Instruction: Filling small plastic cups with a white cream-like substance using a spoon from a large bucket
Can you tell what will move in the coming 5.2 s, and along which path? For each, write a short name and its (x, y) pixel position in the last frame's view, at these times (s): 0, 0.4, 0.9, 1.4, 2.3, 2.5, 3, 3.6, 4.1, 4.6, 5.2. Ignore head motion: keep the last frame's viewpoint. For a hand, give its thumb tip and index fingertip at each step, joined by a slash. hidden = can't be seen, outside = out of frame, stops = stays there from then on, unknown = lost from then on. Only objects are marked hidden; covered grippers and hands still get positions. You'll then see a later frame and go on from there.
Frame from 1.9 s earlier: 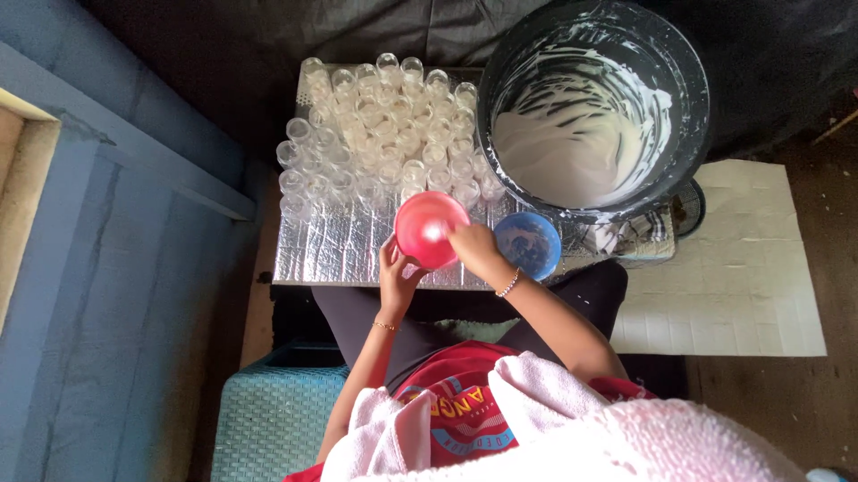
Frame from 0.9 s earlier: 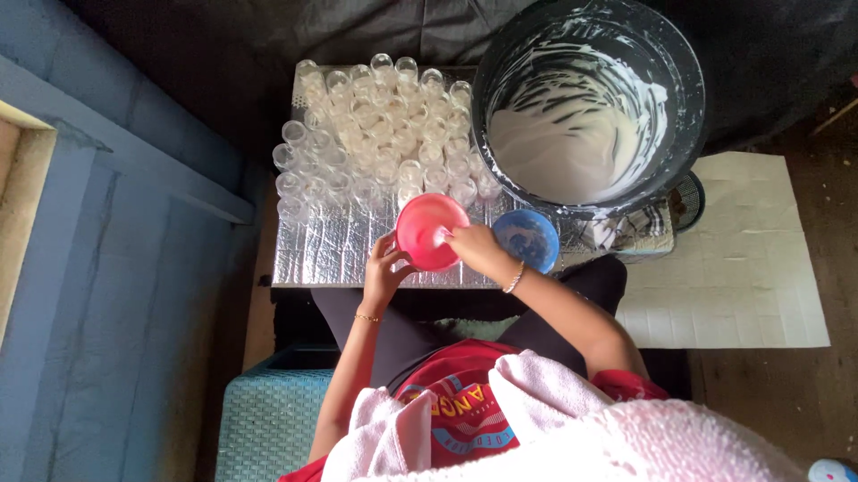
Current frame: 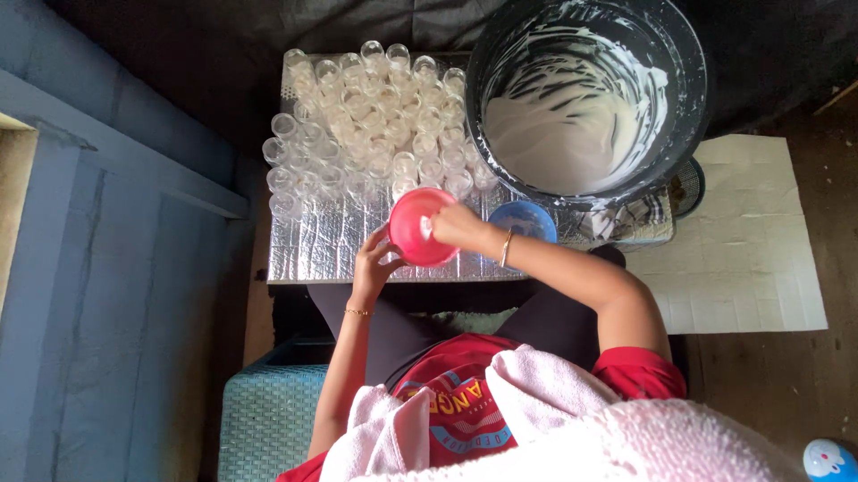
pink plastic spoon: (429, 225) (428, 227) (436, 229) (434, 205) (444, 244) (440, 214) (435, 231) (437, 244) (440, 218) (441, 242) (436, 244)
left hand: (410, 259)/(401, 251) (410, 261)/(402, 253) (414, 262)/(405, 254) (401, 254)/(398, 244) (411, 261)/(393, 233) (415, 261)/(395, 236) (409, 258)/(389, 235) (421, 262)/(395, 246) (422, 265)/(397, 249) (390, 238)/(381, 234) (416, 264)/(404, 263)
right hand: (438, 227)/(444, 233) (429, 226)/(438, 230) (437, 211)/(444, 218) (464, 196)/(464, 201) (452, 250)/(458, 258) (457, 239)/(452, 221) (442, 239)/(440, 239) (441, 246)/(448, 257) (460, 244)/(451, 225) (444, 246)/(451, 253) (448, 260)/(446, 246)

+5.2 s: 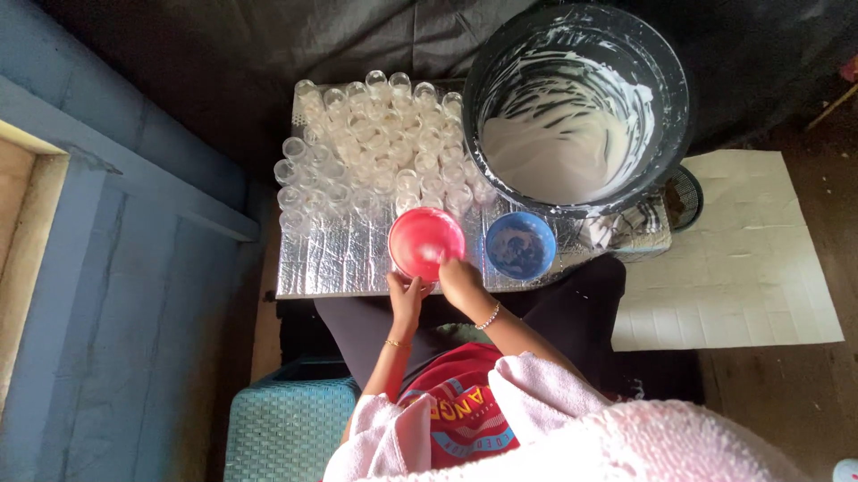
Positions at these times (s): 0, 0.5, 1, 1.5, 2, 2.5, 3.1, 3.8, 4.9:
pink plastic spoon: (436, 256) (436, 259) (434, 255) (434, 235) (435, 233) (439, 228) (433, 262) (427, 238) (426, 236)
left hand: (416, 275)/(405, 275) (427, 278)/(414, 278) (415, 271)/(405, 276) (404, 271)/(388, 254) (411, 278)/(391, 264) (417, 280)/(395, 270) (421, 279)/(400, 275) (401, 273)/(382, 249) (389, 261)/(379, 251)
right hand: (447, 270)/(445, 258) (446, 269)/(442, 259) (440, 261)/(445, 266) (455, 264)/(446, 241) (455, 265)/(449, 241) (454, 260)/(451, 240) (446, 277)/(444, 274) (436, 243)/(437, 243) (444, 225)/(443, 233)

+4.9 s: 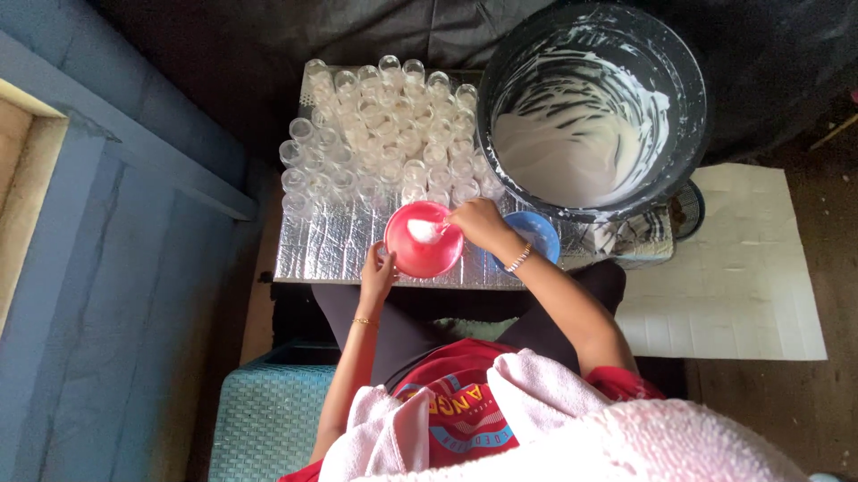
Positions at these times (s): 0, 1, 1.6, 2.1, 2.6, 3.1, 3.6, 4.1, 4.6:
pink plastic spoon: (433, 229) (437, 241) (440, 248) (437, 250) (437, 240) (443, 229) (450, 231) (427, 227) (421, 228)
left hand: (394, 252)/(384, 240) (410, 271)/(392, 244) (416, 272)/(396, 262) (426, 274)/(407, 271) (429, 279)/(411, 277) (433, 276)/(414, 276) (435, 277)/(415, 277) (404, 268)/(386, 247) (391, 243)/(389, 223)
right hand: (453, 219)/(451, 227) (459, 260)/(446, 242) (459, 263)/(448, 250) (456, 270)/(447, 253) (450, 270)/(449, 246) (452, 268)/(455, 240) (461, 265)/(462, 244) (457, 248)/(440, 231) (436, 233)/(437, 235)

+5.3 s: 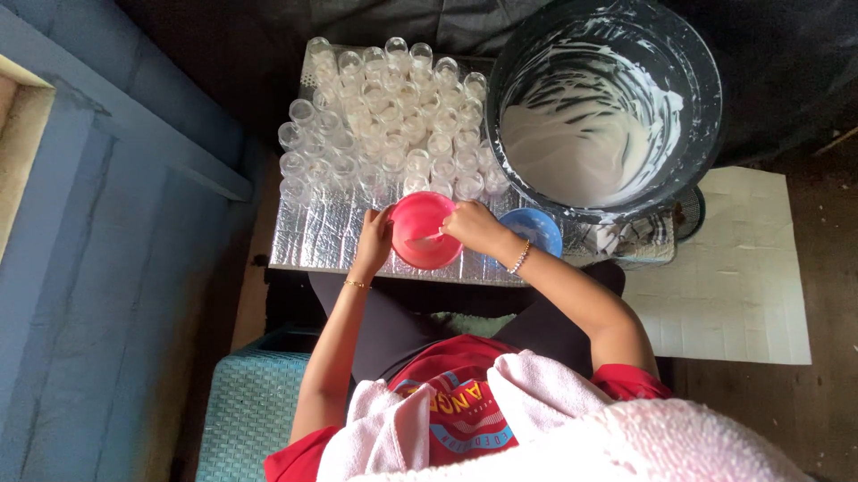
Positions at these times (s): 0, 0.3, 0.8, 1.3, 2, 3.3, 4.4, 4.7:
pink plastic spoon: (430, 237) (441, 228) (430, 240) (434, 230) (423, 227) (439, 209) (430, 221) (433, 213)
left hand: (394, 222)/(394, 205) (402, 244)/(386, 217) (417, 266)/(409, 260) (420, 268)/(410, 261) (418, 266)/(409, 261) (426, 267)/(415, 263) (418, 267)/(407, 262) (412, 263)/(404, 255)
right hand: (452, 223)/(455, 230) (461, 222)/(460, 229) (444, 234)/(448, 241) (450, 225)/(453, 236) (440, 230)/(436, 231) (453, 237)/(453, 222) (448, 249)/(441, 234) (453, 220)/(448, 221)

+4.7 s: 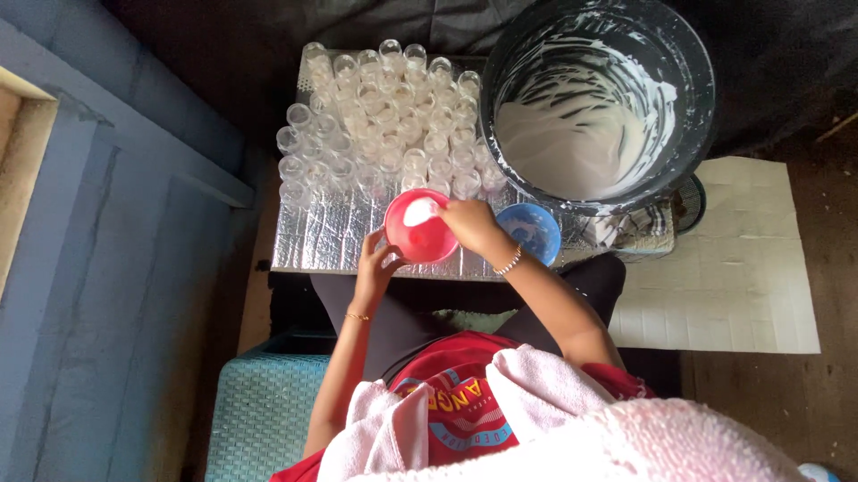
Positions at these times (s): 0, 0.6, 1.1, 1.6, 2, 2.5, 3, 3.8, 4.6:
pink plastic spoon: (428, 210) (422, 231) (427, 225) (422, 225) (417, 231) (412, 229) (437, 225) (430, 218) (423, 224)
right hand: (448, 216)/(443, 217) (432, 223)/(439, 234) (436, 213)/(452, 221) (441, 212)/(446, 220) (435, 221)/(440, 230) (428, 226)/(434, 235) (449, 231)/(449, 231) (447, 234)/(446, 227) (444, 229)/(434, 227)

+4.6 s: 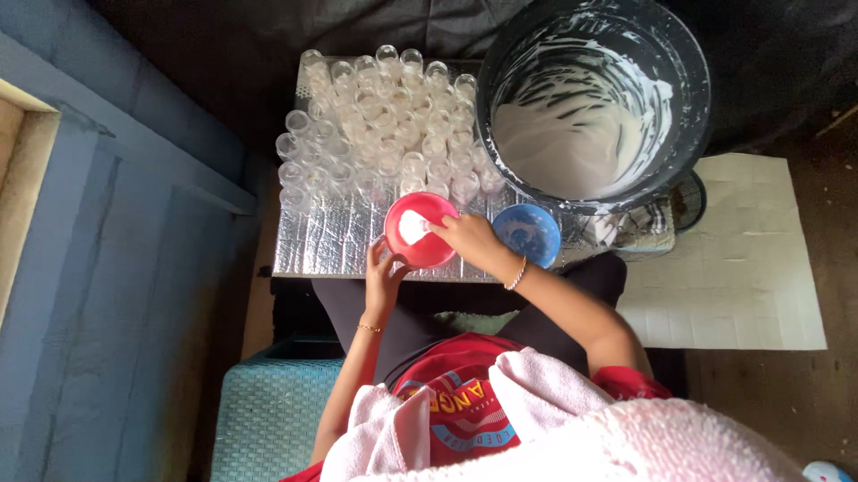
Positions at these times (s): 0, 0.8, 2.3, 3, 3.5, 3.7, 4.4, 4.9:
pink plastic spoon: (422, 226) (453, 225) (438, 212) (434, 247) (433, 240) (437, 212) (435, 237) (429, 232)
right hand: (444, 231)/(434, 229) (473, 225)/(478, 230) (455, 242)/(449, 223) (445, 261)/(440, 248) (447, 255)/(442, 244) (453, 242)/(448, 219) (450, 240)/(446, 244) (436, 232)/(444, 231)

